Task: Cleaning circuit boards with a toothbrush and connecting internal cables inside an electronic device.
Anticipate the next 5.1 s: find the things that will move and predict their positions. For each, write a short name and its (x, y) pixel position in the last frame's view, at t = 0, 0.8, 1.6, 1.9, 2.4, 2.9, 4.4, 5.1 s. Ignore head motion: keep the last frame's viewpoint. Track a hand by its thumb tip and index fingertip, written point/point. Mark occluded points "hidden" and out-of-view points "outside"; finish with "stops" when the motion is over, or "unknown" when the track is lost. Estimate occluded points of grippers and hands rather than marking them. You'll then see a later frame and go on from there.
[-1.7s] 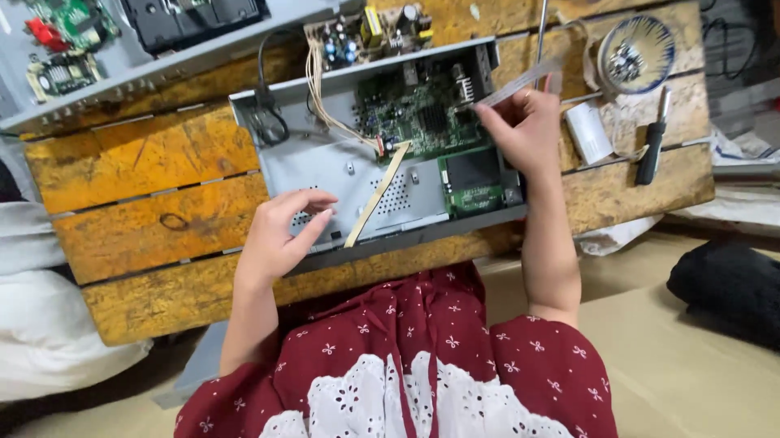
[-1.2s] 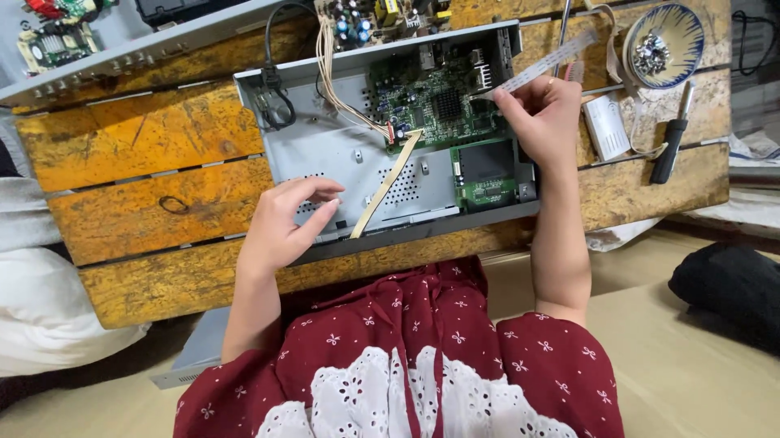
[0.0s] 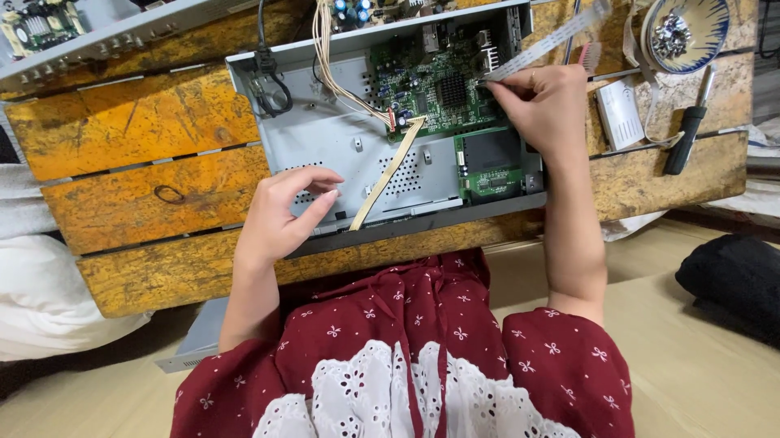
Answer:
white flat ribbon cable: (546, 44) (548, 38) (541, 42) (540, 44) (535, 43) (539, 48) (605, 59) (494, 129)
open metal device chassis with green circuit board: (390, 131) (389, 133) (389, 133) (389, 133) (389, 133) (389, 133) (389, 133) (376, 147)
left hand: (333, 197)/(338, 179) (474, 79)/(472, 72) (469, 78)/(465, 84) (473, 74)/(467, 82) (475, 74)/(467, 82) (474, 68)/(467, 74) unknown
right hand: (494, 82)/(497, 71) (500, 86)/(502, 77) (496, 85)/(499, 76) (497, 87)/(497, 76) (496, 84)/(498, 77) (494, 85)/(498, 82) (613, 50)/(607, 73) (530, 178)/(546, 166)

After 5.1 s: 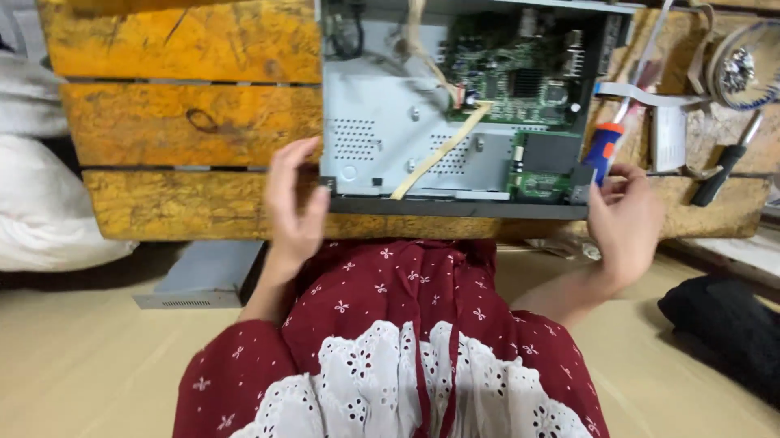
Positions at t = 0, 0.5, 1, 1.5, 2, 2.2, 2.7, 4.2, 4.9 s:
open metal device chassis with green circuit board: (461, 112) (462, 126) (455, 126) (454, 122) (451, 130) (453, 128) (435, 126) (431, 121) (428, 119)
pink and white toothbrush: (636, 107) (636, 107) (636, 107) (625, 110) (648, 175) (648, 196) (422, 133) (430, 69) (397, 142)
left hand: (328, 185)/(318, 142) (350, 194)/(344, 151) (350, 195)/(346, 161) (351, 194)/(348, 162) (350, 191)/(346, 162) (349, 191)/(345, 159) stops
right hand: (591, 182)/(609, 173) (598, 181)/(607, 176) (633, 180)/(619, 172) (603, 144)/(607, 154) (645, 198)/(657, 197) (643, 238)/(650, 229) (470, 134)/(426, 129) (465, 88)/(427, 65) (438, 147)/(391, 132)

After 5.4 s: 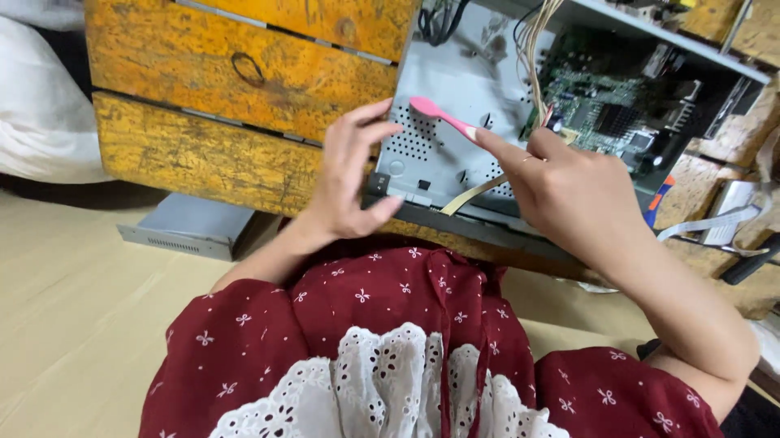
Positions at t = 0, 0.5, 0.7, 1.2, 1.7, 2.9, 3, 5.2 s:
open metal device chassis with green circuit board: (555, 131) (539, 104) (532, 96) (518, 99) (518, 99) (523, 99) (519, 102) (545, 130)
pink and white toothbrush: (473, 133) (505, 171) stops
black power cord with white connector: (439, 21) outside outside (550, 91) (648, 52) (609, 49) (625, 18) hidden
left hand: (401, 192)/(402, 127) outside outside outside outside outside outside (452, 8)/outside
right hand: (517, 161)/(481, 126) outside outside (532, 76)/(567, 72) (598, 60)/(649, 50) (558, 57)/(574, 10) (526, 55)/(534, 28) unknown

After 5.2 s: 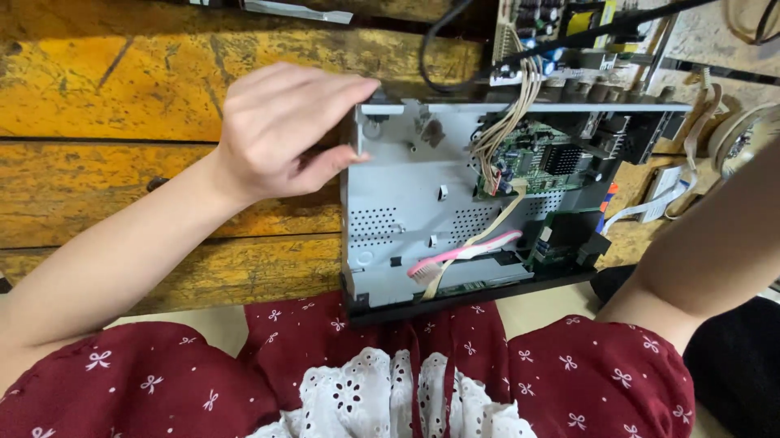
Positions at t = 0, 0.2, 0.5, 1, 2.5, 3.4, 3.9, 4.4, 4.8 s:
open metal device chassis with green circuit board: (494, 201) (500, 203) (503, 206) (518, 219) (526, 247) stops
black power cord with white connector: hidden hidden hidden hidden outside outside (635, 225) (522, 223) (408, 330)
blue and orange screwdriver: (607, 204) (607, 204) (607, 204) (607, 204) (607, 204) (607, 204) (607, 204) (607, 204) (600, 225)
left hand: (374, 150)/(373, 85) (383, 152)/(379, 86) (387, 140)/(384, 74) (387, 131)/(396, 58) outside outside (512, 287)/(534, 275) (343, 376)/(408, 339) outside

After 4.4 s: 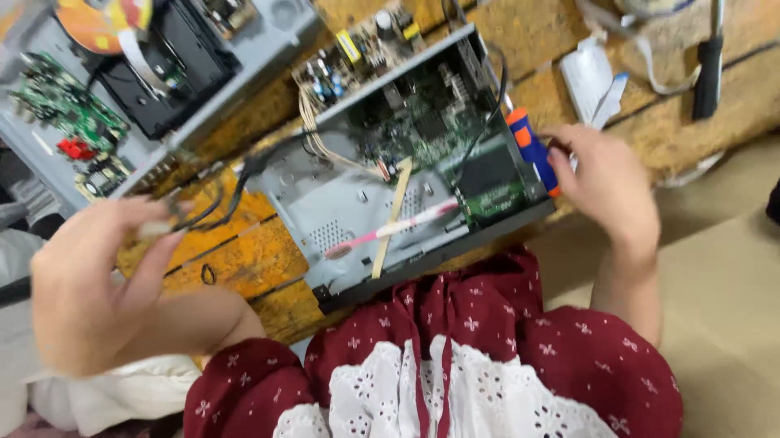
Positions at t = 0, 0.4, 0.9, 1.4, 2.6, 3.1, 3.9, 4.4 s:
pink and white toothbrush: (392, 229) (392, 229) (392, 229) (391, 225) (367, 66) (352, 97) (375, 66) (377, 107)
black power cord with white connector: (258, 162) (261, 244) (238, 213) (274, 156) (225, 63) (245, 68) (245, 67) (255, 121)
blue and orange screwdriver: (529, 140) (532, 138) (546, 118) (371, 185) stops
left hand: (172, 241)/(162, 209) (135, 319)/(145, 269) (110, 262)/(90, 260) (184, 195)/(169, 190) (190, 105)/(199, 69) (213, 100)/(194, 65) (209, 94)/(193, 62) (221, 109)/(222, 131)
right hand: (560, 155)/(546, 130) (547, 153)/(551, 137) (563, 154)/(574, 132) (419, 224)/(424, 214) (388, 71)/(380, 68) (372, 105)/(360, 106) (399, 95)/(376, 93) (393, 120)/(375, 123)

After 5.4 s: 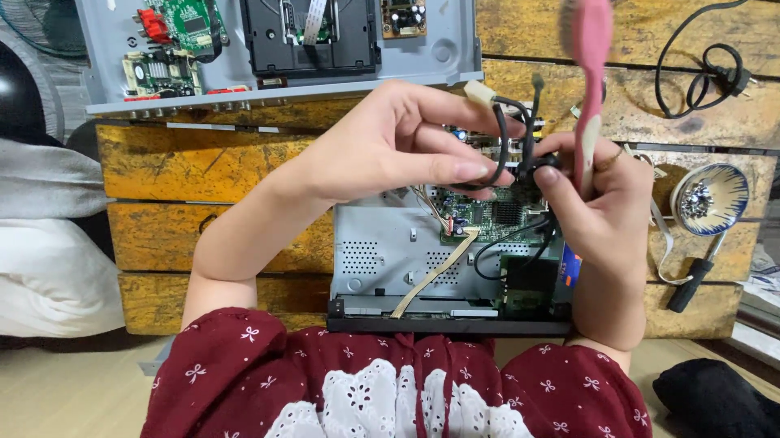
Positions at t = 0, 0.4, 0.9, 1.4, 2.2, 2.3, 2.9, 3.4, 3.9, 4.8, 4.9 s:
pink and white toothbrush: (589, 128) (578, 148) (577, 162) (499, 191) (561, 130) (539, 156) (674, 168) outside outside outside outside
black power cord with white connector: (534, 170) (527, 178) (528, 115) (512, 103) (501, 92) (491, 103) (560, 103) outside outside outside (728, 230)
left hand: (474, 175)/(514, 135) (469, 198)/(498, 153) (469, 126)/(476, 85) (455, 118)/(446, 77) (449, 106)/(425, 72) (445, 103)/(425, 75) (440, 115)/(430, 73) (466, 234)/(486, 185) (458, 231)/(448, 196) (489, 188)/(508, 116) (495, 159)/(522, 52)
right hand: (544, 178)/(538, 155) (536, 184)/(533, 157) (592, 174)/(572, 176) (501, 215)/(490, 209) (572, 169)/(556, 177) (541, 189)/(551, 191) (624, 210)/(629, 201) outside outside outside outside/(767, 183)

